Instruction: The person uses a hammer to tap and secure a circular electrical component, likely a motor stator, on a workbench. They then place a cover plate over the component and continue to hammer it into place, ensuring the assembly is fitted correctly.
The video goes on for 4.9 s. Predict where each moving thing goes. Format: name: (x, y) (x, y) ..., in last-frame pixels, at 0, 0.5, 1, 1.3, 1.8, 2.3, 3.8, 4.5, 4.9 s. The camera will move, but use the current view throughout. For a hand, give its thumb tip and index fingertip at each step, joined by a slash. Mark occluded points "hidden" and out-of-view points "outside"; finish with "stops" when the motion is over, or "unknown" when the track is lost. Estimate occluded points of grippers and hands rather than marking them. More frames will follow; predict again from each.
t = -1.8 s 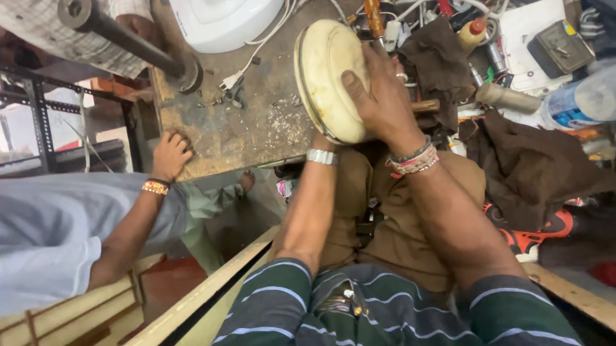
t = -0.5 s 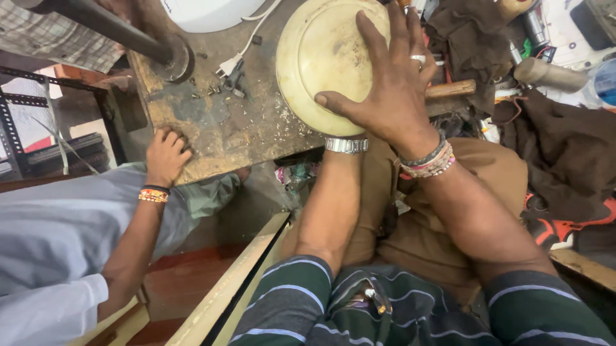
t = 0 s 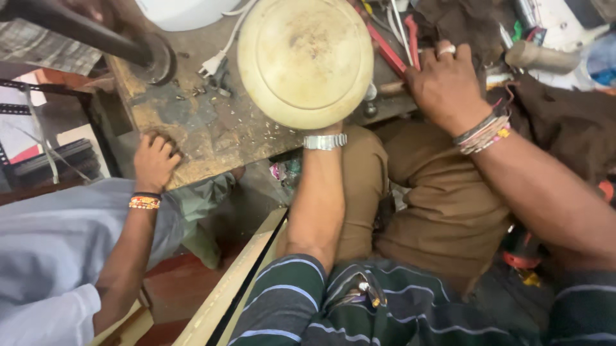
cream round fan motor housing: (305, 61) (314, 64) (324, 68) (327, 72) (327, 68) (331, 66) (329, 76) (337, 62) (342, 75)
wooden-handled ball-peen hammer: (397, 87) (456, 29) (369, 55) (351, 67) (354, 69) (468, 17) (393, 53) (483, 23) (407, 49)
left hand: (297, 62)/(319, 33) (301, 65)/(318, 36) (309, 66)/(324, 38) (314, 67)/(326, 39) (318, 63)/(327, 37) (324, 64)/(329, 38) (319, 63)/(331, 37) (324, 62)/(348, 37) (328, 57)/(367, 38)
right hand: (413, 80)/(420, 79) (468, 68)/(491, 44) (389, 109)/(389, 58) (379, 113)/(370, 60) (386, 114)/(380, 60) (406, 114)/(406, 63) (421, 109)/(429, 46) (427, 116)/(436, 68) (429, 116)/(438, 57)

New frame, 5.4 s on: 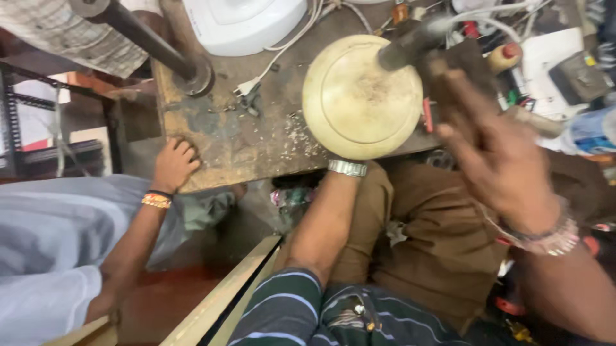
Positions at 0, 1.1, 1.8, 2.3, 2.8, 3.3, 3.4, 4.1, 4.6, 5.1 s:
cream round fan motor housing: (362, 97) (352, 93) (357, 80) (357, 82) (416, 65) (415, 67) (414, 68) (417, 67) (352, 83) (331, 84)
wooden-handled ball-peen hammer: (433, 67) (444, 88) (401, 127) (401, 127) hidden hidden hidden hidden hidden (403, 121)
left hand: (342, 89)/(371, 71) (334, 81)/(363, 62) (316, 77)/(340, 54) (320, 78)/(331, 50) (375, 79)/(365, 58) (381, 82)/(367, 68) (380, 83)/(366, 68) (395, 88)/(359, 59) (339, 83)/(359, 56) (323, 92)/(342, 63)
right hand: (453, 124)/(466, 69) (446, 130)/(456, 85) (372, 136)/(403, 56) (356, 121)/(391, 65) (468, 72)/(456, 49) (457, 73)/(450, 48) (456, 73)/(449, 49) (453, 72)/(455, 56) (390, 129)/(414, 76) (426, 122)/(429, 117)

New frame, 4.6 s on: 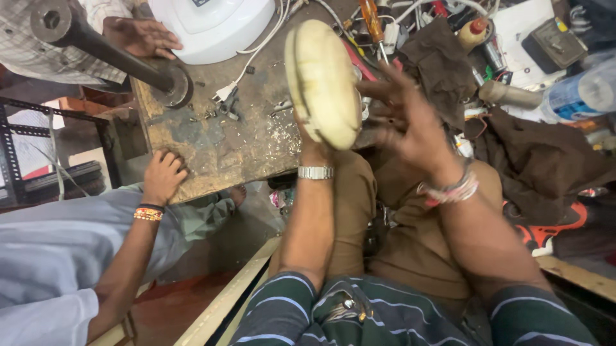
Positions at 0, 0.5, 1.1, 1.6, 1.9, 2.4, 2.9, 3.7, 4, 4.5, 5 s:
cream round fan motor housing: (323, 85) (304, 87) (310, 92) (316, 91) (313, 90) (317, 89) (317, 88) (316, 87) (317, 92) (323, 98) (324, 88)
wooden-handled ball-peen hammer: hidden (381, 117) (397, 101) (347, 109) (407, 99) (430, 77) (421, 58) (385, 85) (365, 110) (366, 118) (346, 107)
left hand: (309, 86)/(328, 56) (295, 96)/(313, 65) (317, 96)/(323, 65) (320, 99)/(322, 69) (317, 97)/(322, 70) (315, 95)/(325, 69) (323, 96)/(330, 70) (320, 94)/(328, 68) (311, 91)/(322, 67) (334, 101)/(318, 71) (316, 95)/(336, 77)
right hand: (361, 129)/(380, 74) (403, 117)/(406, 111) (396, 142)/(407, 98) (372, 147)/(364, 104) (387, 151)/(389, 116) (394, 136)/(395, 108) (410, 123)/(416, 86) (405, 140)/(409, 97) (381, 152)/(383, 109) (382, 157)/(382, 115) (380, 160)/(376, 117)

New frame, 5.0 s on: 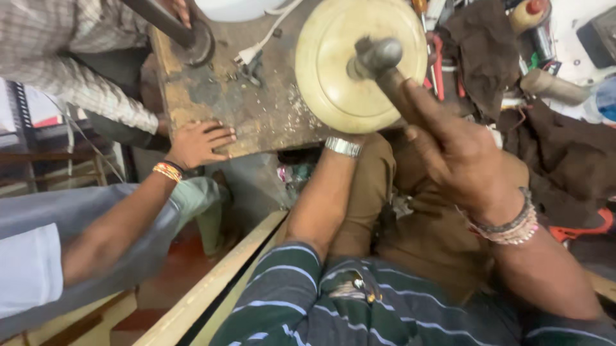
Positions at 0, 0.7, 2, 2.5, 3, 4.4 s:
cream round fan motor housing: (361, 63) (363, 62) (296, 63) (332, 68) (335, 73) (346, 68)
wooden-handled ball-peen hammer: (392, 81) (511, 60) (425, 103) stops
hollow steel cylinder: hidden hidden (387, 53) (384, 44) (381, 34) (403, 25)
left hand: (352, 70)/(375, 53) (354, 70)/(371, 53) (281, 52)/(289, 35) (326, 51)/(295, 34) (353, 85)/(319, 32) (352, 93)/(329, 28)
right hand: (420, 140)/(426, 92) (433, 118)/(448, 67) (439, 104)/(429, 91) (380, 61)/(376, 32) (370, 51)/(367, 34) (340, 75)/(336, 43)

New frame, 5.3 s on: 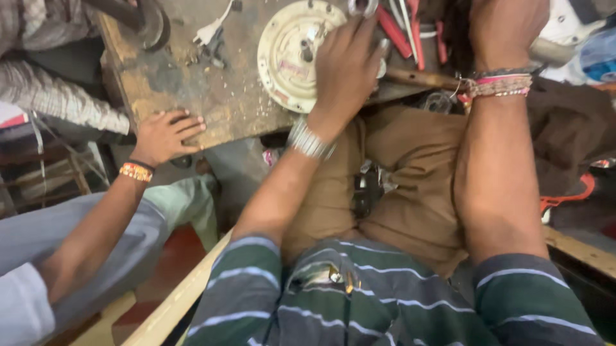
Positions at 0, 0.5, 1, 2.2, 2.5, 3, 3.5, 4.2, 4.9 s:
wooden-handled ball-peen hammer: (406, 77) (406, 77) (409, 78) (444, 30) (393, 30) (368, 35) (357, 51) (453, 50) (341, 33)
hollow steel cylinder: (362, 8) (344, 20) (327, 32) (314, 36) (315, 37) (317, 35) (319, 34) (323, 36) (323, 39)
left hand: (373, 48)/(368, 28) (394, 8)/(387, 19) (322, 48)/(317, 30) (330, 46)/(303, 22) (329, 47)/(304, 19) (331, 44)/(309, 20) (333, 50)/(308, 18) (335, 50)/(312, 20) (336, 52)/(312, 21)

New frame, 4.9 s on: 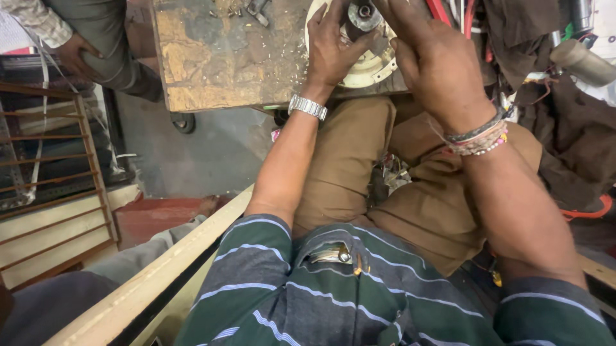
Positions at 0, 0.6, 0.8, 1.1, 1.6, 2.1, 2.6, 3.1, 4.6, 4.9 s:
wooden-handled ball-peen hammer: (390, 10) (415, 9) (551, 29) (428, 17) (439, 21) (466, 18) (436, 24) (398, 37) (481, 42) (397, 31)
right hand: (397, 44)/(396, 1) (414, 39)/(418, 12) (474, 37)/outside (427, 47)/(426, 17) (438, 48)/(456, 23) (447, 63)/(461, 21) (438, 70)/(452, 27) (413, 90)/(419, 49) (436, 86)/(447, 48) (412, 84)/(415, 47)

